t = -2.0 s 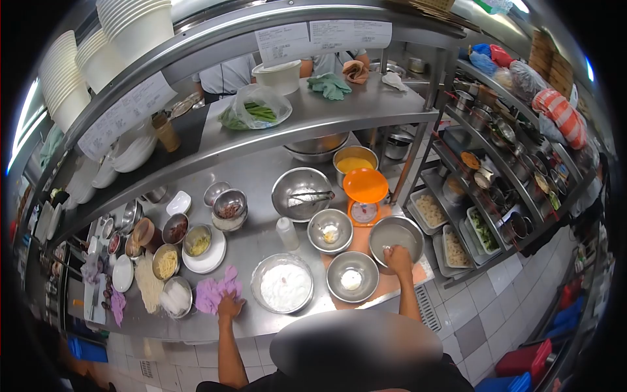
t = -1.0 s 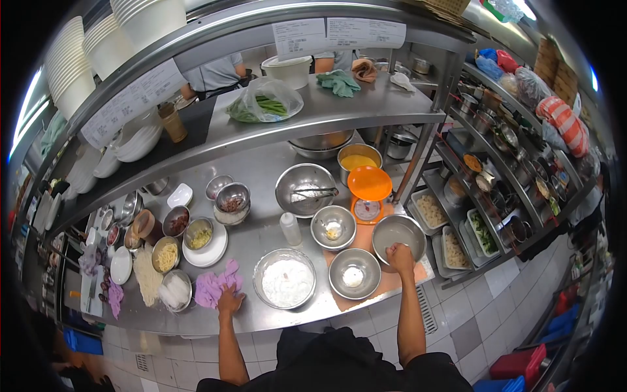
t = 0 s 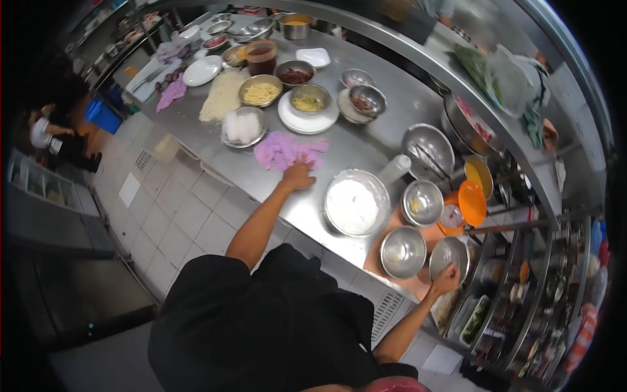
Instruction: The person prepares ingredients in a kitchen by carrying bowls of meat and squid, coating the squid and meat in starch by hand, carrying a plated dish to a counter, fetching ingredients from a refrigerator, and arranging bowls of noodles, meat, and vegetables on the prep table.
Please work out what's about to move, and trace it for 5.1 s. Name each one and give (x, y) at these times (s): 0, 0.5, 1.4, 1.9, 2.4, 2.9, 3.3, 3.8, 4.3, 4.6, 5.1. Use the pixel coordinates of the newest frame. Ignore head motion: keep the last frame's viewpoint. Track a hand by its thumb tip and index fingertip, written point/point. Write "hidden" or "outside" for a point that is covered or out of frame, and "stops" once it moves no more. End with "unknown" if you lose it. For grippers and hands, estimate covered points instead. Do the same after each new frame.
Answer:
steel bowl of onion rings: (357, 79) (357, 79) (362, 85) (331, 95) (332, 155) stops
steel bowl of dark red pieces: (295, 73) (295, 73) (295, 73) (295, 73) (294, 70) (293, 43) stops
white plate holding a bowl of yellow vegetables: (309, 108) (309, 108) (309, 108) (309, 108) (309, 108) (309, 108) (307, 97) (301, 81) stops
steel bowl of yellow noodles: (261, 91) (261, 91) (261, 91) (261, 91) (261, 91) (261, 91) (260, 92) (258, 92) (256, 93) (245, 94) (243, 94)
left hand: (314, 180)/(313, 160) (225, 223)/(225, 211) (179, 233)/(175, 229) (190, 142)/(188, 138) (297, 68)/(304, 74) (292, 51)/(296, 57) (242, 90)/(242, 87) (241, 94)/(239, 92) (237, 95)/(236, 93) (226, 96)/(225, 95) (211, 105)/(206, 100)
right hand: (452, 259)/(449, 264) (281, 218)/(283, 219) (350, 79)/(347, 81) (335, 101)/(331, 107) (318, 162)/(305, 166) (307, 125)/(303, 130) (307, 115)/(305, 117) (301, 96)/(299, 99) (303, 93)/(305, 100) (351, 115)/(353, 118) (343, 107)/(343, 107)

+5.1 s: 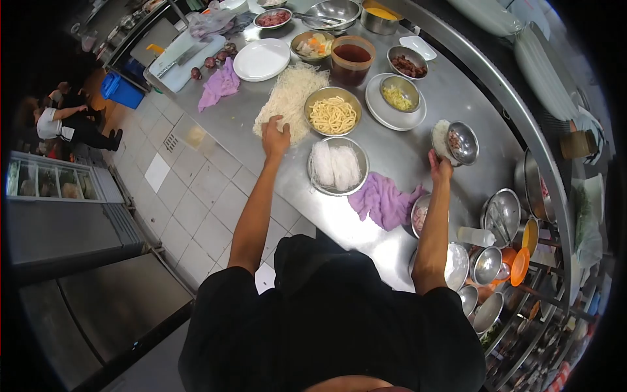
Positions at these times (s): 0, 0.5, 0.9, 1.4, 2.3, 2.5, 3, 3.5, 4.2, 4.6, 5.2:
stacked bowls of rice and chopped meat: (456, 143) (445, 129) stops
refrigerator door: (108, 314) (108, 314) (108, 314) (108, 314) (83, 316) (79, 277) (112, 238) (117, 237) (86, 249) (73, 295) hidden
piece of red onion: hidden hidden hidden hidden hidden hidden hidden hidden (86, 317) (112, 325) (194, 307)
left hand: (288, 123)/(278, 113) (268, 123)/(261, 113) (215, 283)/(217, 250) (97, 344)/(91, 336) (111, 332)/(110, 334) (104, 329)/(103, 330) (87, 321)/(87, 322) (89, 327)/(89, 328) (86, 319)/(85, 316) (105, 320)/(108, 321) (190, 293)/(193, 300)
right hand: (442, 151)/(440, 147) (369, 142)/(367, 147) (243, 207)/(246, 210) (178, 259)/(179, 250) (99, 305)/(84, 285) (85, 256)/(83, 244) (114, 171)/(115, 167) (112, 167)/(111, 162) (93, 217)/(95, 200) (94, 285)/(90, 271) (206, 322)/(207, 312)

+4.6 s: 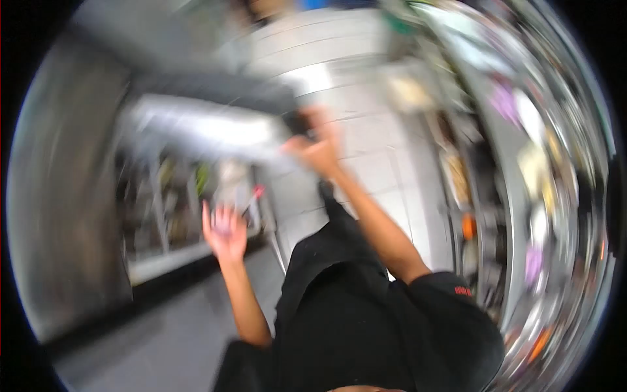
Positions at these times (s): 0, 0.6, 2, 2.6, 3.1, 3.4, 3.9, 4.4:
piece of red onion: (224, 227) (452, 275) (535, 274) (531, 288) (522, 286) (521, 279) (532, 320) (533, 347)
small empty steel bowl: hidden hidden (517, 372) (517, 375) (509, 384) outside outside hidden
left hand: (206, 209)/(218, 217) (465, 260)/(460, 268) (540, 273)/(539, 269) (535, 287)/(535, 283) (527, 285)/(526, 282) (526, 277)/(525, 276) (538, 315)/(535, 316) (533, 346)/(534, 345)
right hand: (287, 142)/(301, 115) (479, 296)/(479, 287) (514, 380)/(514, 384) (513, 382)/(514, 383) (502, 388)/(501, 387) outside outside (533, 343)/(533, 344)

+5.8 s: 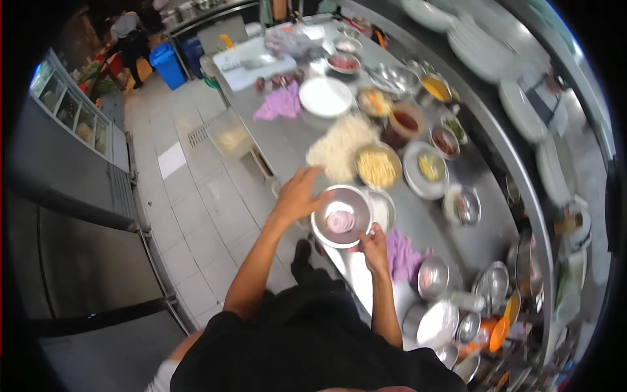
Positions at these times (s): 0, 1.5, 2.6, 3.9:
piece of red onion: (340, 220) (326, 65) hidden hidden
small shiny steel bowl: (342, 216) (326, 61) (352, 58) hidden
left hand: (333, 198)/(325, 178) (319, 60)/(321, 65) (294, 230)/(329, 272) (450, 119)/(447, 122)
right hand: (359, 232)/(363, 228) (327, 94)/(326, 96) (318, 251)/(320, 248) (396, 257)/(397, 253)

